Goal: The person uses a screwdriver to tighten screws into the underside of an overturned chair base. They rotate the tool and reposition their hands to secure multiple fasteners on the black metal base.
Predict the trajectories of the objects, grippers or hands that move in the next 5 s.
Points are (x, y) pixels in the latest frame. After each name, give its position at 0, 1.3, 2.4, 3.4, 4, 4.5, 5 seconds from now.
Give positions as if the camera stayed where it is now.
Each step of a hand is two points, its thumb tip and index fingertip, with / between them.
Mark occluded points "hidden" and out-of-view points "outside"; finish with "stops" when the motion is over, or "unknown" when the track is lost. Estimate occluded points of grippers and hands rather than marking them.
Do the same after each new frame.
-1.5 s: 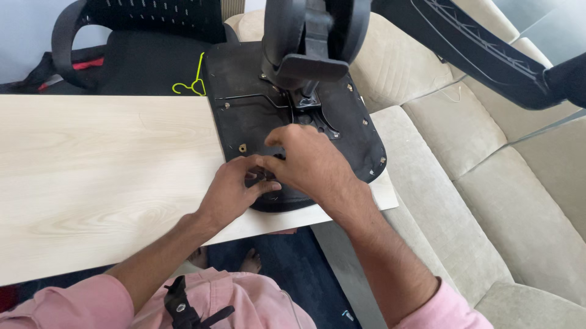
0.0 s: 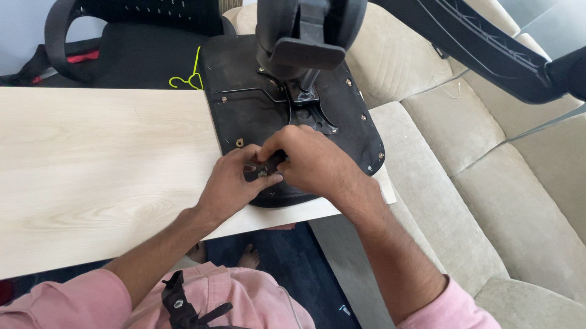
black-handled screwdriver: (269, 164) (268, 165) (267, 166) (271, 166) (264, 171) (263, 177) (264, 181)
left hand: (280, 181)/(269, 164) (278, 176)/(272, 159) (277, 182)/(266, 166) (280, 178)/(272, 169) (280, 183)/(271, 175) (259, 187)/(255, 190) (263, 187)/(257, 189)
right hand: (278, 168)/(258, 156) (277, 160)/(298, 156) (272, 158)/(287, 151) (277, 161)/(287, 156) (265, 164)/(290, 162) (260, 152)/(293, 170) (263, 170)/(287, 167)

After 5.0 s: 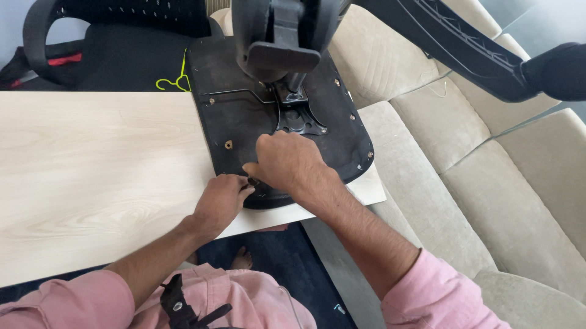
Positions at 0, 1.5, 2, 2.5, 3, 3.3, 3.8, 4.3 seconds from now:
right hand: (252, 171)/(276, 168) (250, 178)/(252, 149) (239, 159)/(265, 152) (247, 149)/(280, 165) (256, 160)/(269, 153) (245, 154)/(275, 163) (244, 162)/(270, 161) (246, 153)/(270, 164)

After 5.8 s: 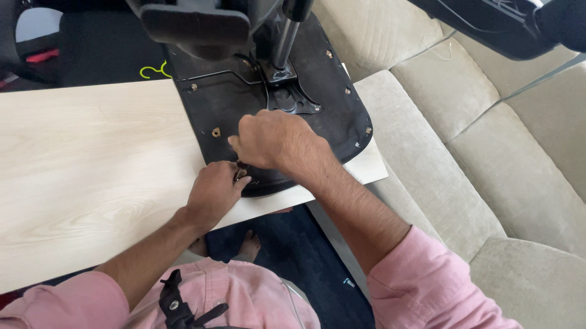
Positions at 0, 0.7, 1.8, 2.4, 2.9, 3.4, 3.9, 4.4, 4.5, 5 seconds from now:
black-handled screwdriver: (241, 166) (246, 164) (243, 168) (237, 167) (243, 166) (246, 160) (248, 152) (253, 146) (246, 142) (241, 152)
left hand: (249, 179)/(239, 185) (245, 176)/(242, 181) (245, 181)/(237, 187) (241, 179)/(233, 186) (248, 179)/(236, 187) (256, 182)/(241, 174) (264, 172)/(256, 143) (250, 173)/(246, 152) (248, 168)/(245, 140) (250, 168)/(248, 142)
right hand: (237, 141)/(261, 150) (267, 153)/(270, 145) (248, 160)/(259, 150) (221, 140)/(242, 139) (234, 135)/(264, 147) (235, 150)/(261, 146) (228, 157)/(236, 142) (236, 150)/(252, 137) (229, 148)/(246, 123) (225, 154)/(224, 133)

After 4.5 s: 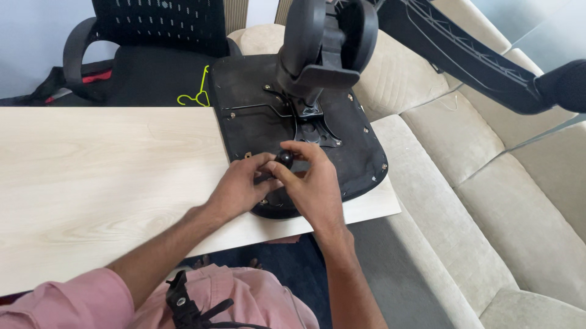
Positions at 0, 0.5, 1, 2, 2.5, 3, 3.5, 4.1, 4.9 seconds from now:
left hand: (280, 185)/(278, 160) (282, 185)/(281, 162) (281, 191)/(273, 169) (283, 182)/(277, 166) (283, 183)/(282, 163) (284, 188)/(276, 173) (285, 180)/(276, 165) (286, 184)/(277, 165) (282, 184)/(272, 169)
right hand: (271, 165)/(285, 145) (269, 170)/(268, 152) (265, 175)/(273, 157) (272, 169)/(273, 150) (276, 166)/(275, 148) (275, 163)/(286, 154) (274, 164)/(281, 144) (276, 162)/(286, 150) (272, 156)/(282, 143)

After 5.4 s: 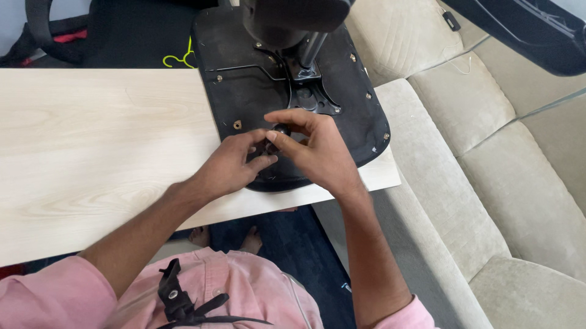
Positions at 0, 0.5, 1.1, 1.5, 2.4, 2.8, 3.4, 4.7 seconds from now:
left hand: (282, 161)/(282, 139) (283, 162)/(277, 137) (285, 158)/(279, 131) (286, 157)/(286, 122) (272, 161)/(275, 143) (280, 160)/(273, 142) (277, 158)/(273, 137) (275, 161)/(266, 140)
right hand: (265, 135)/(267, 120) (267, 134)/(279, 119) (272, 139)/(274, 119) (268, 142)/(270, 119) (273, 143)/(269, 120) (274, 128)/(289, 119) (279, 132)/(270, 111) (271, 133)/(271, 113)

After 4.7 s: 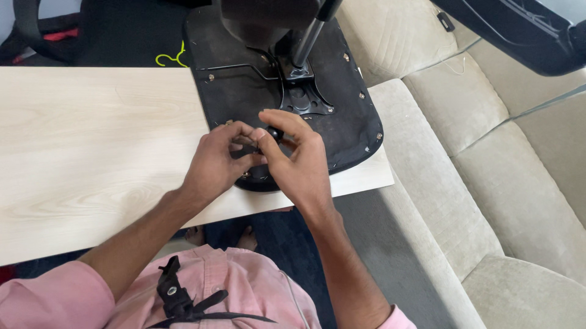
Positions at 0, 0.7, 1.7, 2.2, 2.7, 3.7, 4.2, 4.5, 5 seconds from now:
black-handled screwdriver: (272, 135) (279, 136) (259, 135) (258, 129) (261, 130) (268, 130) (267, 133) (272, 133) (275, 133)
left hand: (266, 161)/(257, 139) (270, 161)/(268, 135) (263, 157)/(259, 136) (264, 152)/(260, 134) (264, 158)/(265, 133) (267, 158)/(265, 136) (271, 158)/(270, 137) (273, 162)/(258, 149) (278, 158)/(268, 132)
right hand: (261, 133)/(261, 113) (274, 133)/(278, 117) (263, 132)/(255, 109) (249, 134)/(248, 105) (247, 133)/(256, 109) (254, 134)/(272, 122) (249, 129)/(252, 105) (259, 130)/(273, 127) (263, 130)/(274, 131)

